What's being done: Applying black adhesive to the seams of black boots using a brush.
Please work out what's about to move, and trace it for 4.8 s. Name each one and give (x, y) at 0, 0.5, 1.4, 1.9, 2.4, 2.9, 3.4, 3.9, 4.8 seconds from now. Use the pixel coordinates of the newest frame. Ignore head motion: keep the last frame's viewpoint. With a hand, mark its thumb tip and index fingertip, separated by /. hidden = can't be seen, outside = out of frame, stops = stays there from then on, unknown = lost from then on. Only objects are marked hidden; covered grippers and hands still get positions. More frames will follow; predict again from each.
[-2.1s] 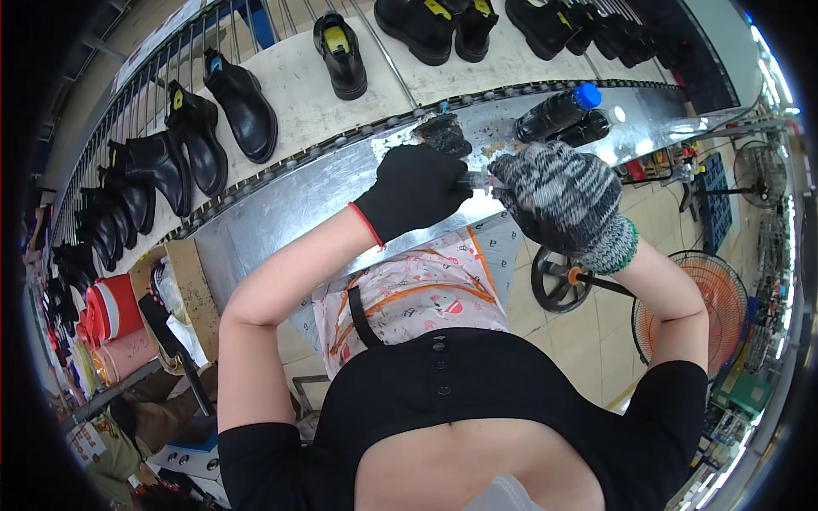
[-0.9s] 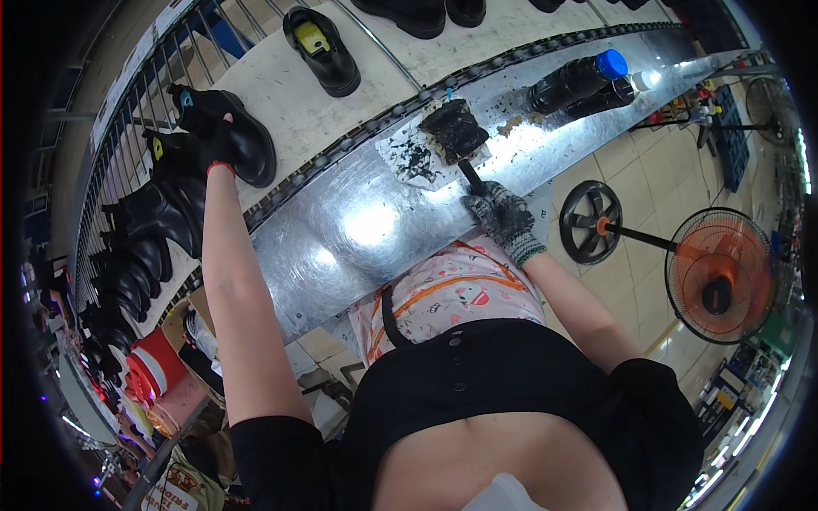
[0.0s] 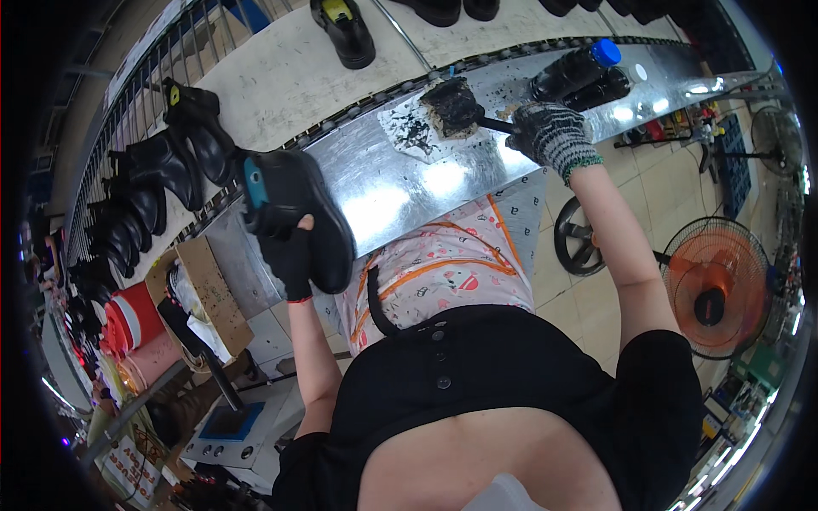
black syringe-style applicator brush: (501, 126) (507, 157) (482, 157) (403, 155) (413, 204) (456, 224) (431, 157) (488, 164) (461, 174)
black boot with blue insole: (299, 211) (304, 213) (301, 218) (281, 226) (281, 226) (281, 226) (281, 226) (281, 226) (273, 196)
left hand: (308, 217)/(279, 204) (272, 191)/(235, 183) (244, 138)/(282, 130) (408, 160)/(426, 153) (409, 208)/(408, 235) (455, 246)/(451, 246) (420, 174)/(414, 164) (206, 171)/(209, 144) (174, 253)/(260, 206)
right hand: (513, 141)/(528, 128) (514, 177)/(521, 165) (491, 174)/(495, 154) (421, 214)/(423, 158) (444, 190)/(421, 150) (476, 225)/(460, 200) (473, 156)/(463, 127) (486, 183)/(472, 182) (483, 192)/(481, 165)

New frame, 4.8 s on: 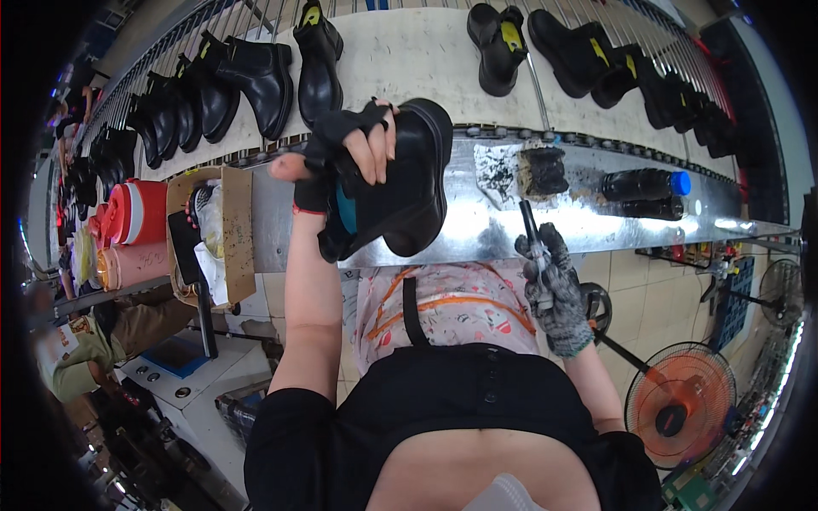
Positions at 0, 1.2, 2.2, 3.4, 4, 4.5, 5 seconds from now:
black syringe-style applicator brush: (532, 233) (500, 171) (412, 176) (449, 221) (461, 224) (480, 215) (491, 192)
black boot with blue insole: (394, 179) (412, 194) (342, 170) (335, 173) (342, 169) (359, 164) (372, 181)
left hand: (248, 177)/(361, 178) (273, 213)/(393, 205) (219, 169)/(293, 157) (221, 158)/(269, 144) (215, 145)/(274, 133) (273, 120)/(271, 114) (332, 160)/(282, 158)
right hand: (547, 257)/(549, 231) (556, 239)/(530, 192) (447, 228)/(413, 183) (471, 224)/(448, 216) (482, 230)/(459, 213) (545, 186)/(481, 201) (545, 168)/(494, 180)

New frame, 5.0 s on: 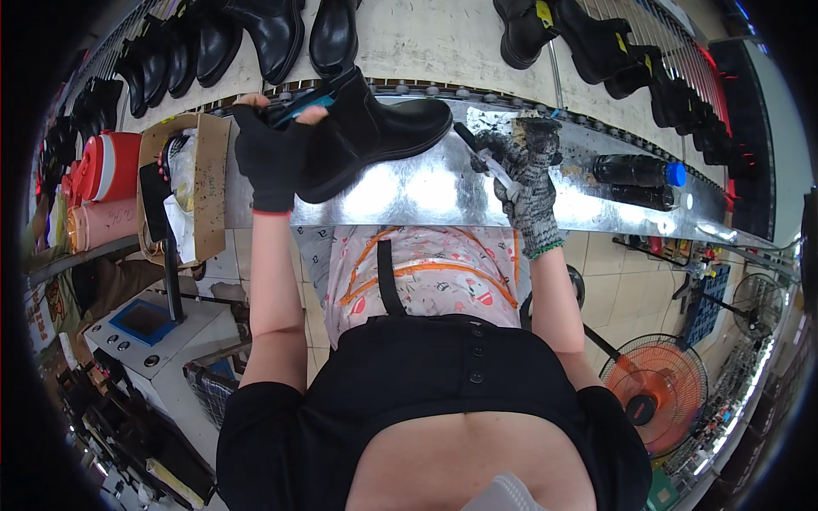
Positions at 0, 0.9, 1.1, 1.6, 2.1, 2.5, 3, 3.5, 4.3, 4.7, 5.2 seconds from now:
black syringe-style applicator brush: (484, 156) (470, 168) (463, 180) (481, 206) (494, 232) (500, 235) (546, 217) (521, 192) (527, 203) (527, 194) (540, 215)
black boot with blue insole: (360, 130) (403, 165) (404, 167) (407, 173) (412, 172) (418, 171) (416, 151) (471, 5) stops
black boot with yellow insole: (335, 34) (335, 34) (335, 34) (335, 34) (335, 34) (335, 34) (335, 34) (335, 34) outside (356, 54) (363, 157)
left hand: (319, 106)/(266, 101) (383, 206)/(334, 145) (386, 221)/(353, 168) (393, 234)/(377, 186) (411, 221)/(392, 186) (404, 202)/(394, 177) (375, 171)/(385, 154) (458, 10)/(449, 6) (375, 32)/(336, 10) (373, 87)/(331, 56) (345, 94)/(350, 75)
right hand: (544, 138)/(488, 145) (485, 180)/(474, 159) (481, 195)/(461, 174) (540, 171)/(481, 190) (528, 249)/(496, 241) (523, 290)/(514, 253) (536, 244)/(549, 207) (512, 203)/(513, 188) (515, 214)/(520, 197) (514, 206)/(517, 193) (535, 218)/(544, 200)

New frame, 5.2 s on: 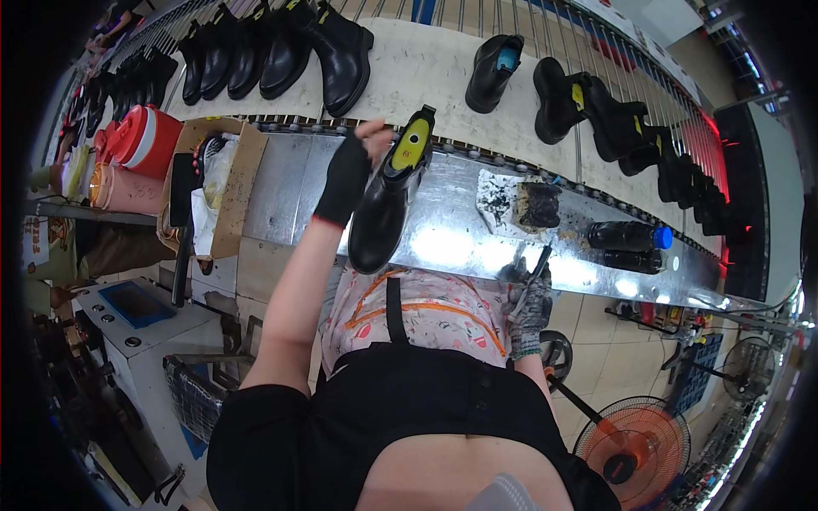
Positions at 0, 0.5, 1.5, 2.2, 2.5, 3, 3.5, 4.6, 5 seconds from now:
black syringe-style applicator brush: (536, 273) (537, 258) (498, 209) (475, 194) (440, 193) (426, 209) (453, 239) (489, 238) (492, 233)
black boot with yellow insole: (390, 194) (399, 182) (424, 189) (394, 176) (372, 161) (360, 165) (360, 162) (379, 172) (387, 187)
left hand: (379, 137)/(385, 121) (376, 82)/(395, 137) (360, 124)/(396, 188) (318, 98)/(359, 155) (287, 95)/(328, 139) (270, 101)/(311, 133) (275, 93)/(316, 117) (325, 109)/(311, 105) (333, 150)/(300, 145)
right hand: (531, 275)/(540, 260) (536, 267)/(537, 262) (528, 271)/(504, 223) (501, 250)/(477, 206) (464, 235)/(440, 200) (452, 226)/(431, 213) (485, 236)/(452, 239) (549, 227)/(494, 228) (547, 223)/(497, 225)

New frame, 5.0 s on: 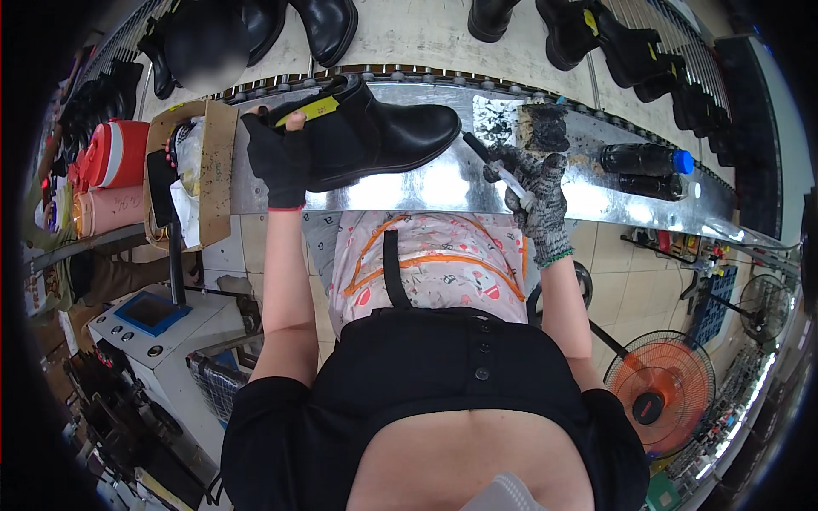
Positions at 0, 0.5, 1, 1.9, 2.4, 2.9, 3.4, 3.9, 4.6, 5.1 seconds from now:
black syringe-style applicator brush: (495, 166) (494, 166) (487, 184) (510, 231) (526, 241) (551, 216) (533, 182) (537, 186) (542, 194) (544, 190)
black boot with yellow insole: (367, 132) (385, 155) (413, 166) (426, 168) (435, 157) (434, 134) outside outside stops
black boot with yellow insole: (327, 27) (327, 27) (327, 27) (327, 27) (327, 27) (327, 27) (327, 27) outside (345, 52) (367, 128)
left hand: (300, 105)/(266, 109) (350, 172)/(296, 171) (391, 221)/(365, 184) (411, 212)/(402, 181) (401, 182)/(417, 181) (385, 153)/(405, 144) outside outside (380, 56)/(349, 48) (334, 106)/(333, 71)
right hand: (555, 151)/(500, 156) (555, 154)/(498, 157) (512, 184)/(490, 173) (537, 250)/(518, 228) (549, 279)/(535, 254) (548, 244)/(556, 208) (521, 195)/(522, 182) (521, 197)/(524, 183) (529, 203)/(534, 190) (537, 205)/(548, 187)

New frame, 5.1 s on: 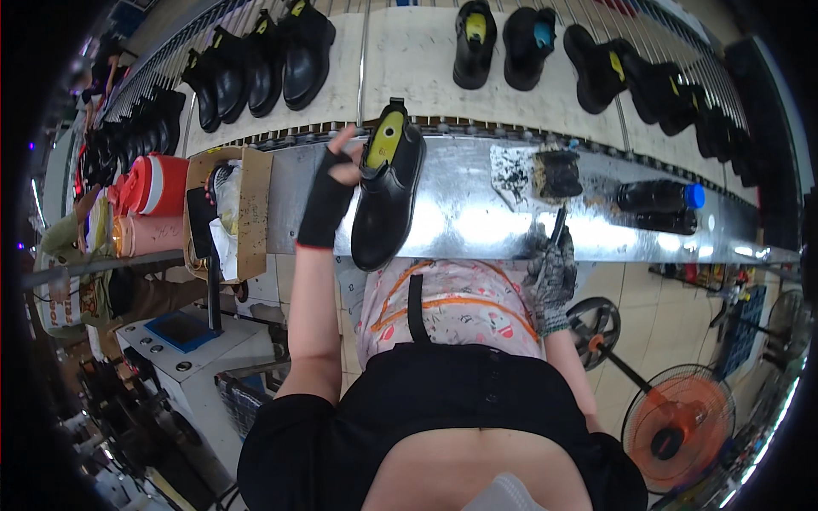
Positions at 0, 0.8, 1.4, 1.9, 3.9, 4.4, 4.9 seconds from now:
black syringe-style applicator brush: (557, 230) (507, 190) (452, 149) (447, 144) (432, 240) (453, 237) (471, 213)
black boot with yellow insole: (387, 188) (379, 164) (372, 185) (365, 188) (336, 185) (342, 196) (355, 199)
left hand: (359, 163)/(356, 127) (345, 81)/(371, 124) (327, 93)/(360, 132) (323, 94)/(356, 133) (238, 144)/(286, 140) (256, 157)/(277, 148) (295, 183)/(268, 184)
right hand: (550, 246)/(561, 227) (520, 219)/(517, 179) (476, 168)/(464, 146) (473, 163)/(453, 138) (443, 271)/(435, 239) (505, 211)/(457, 221) (526, 193)/(473, 201)

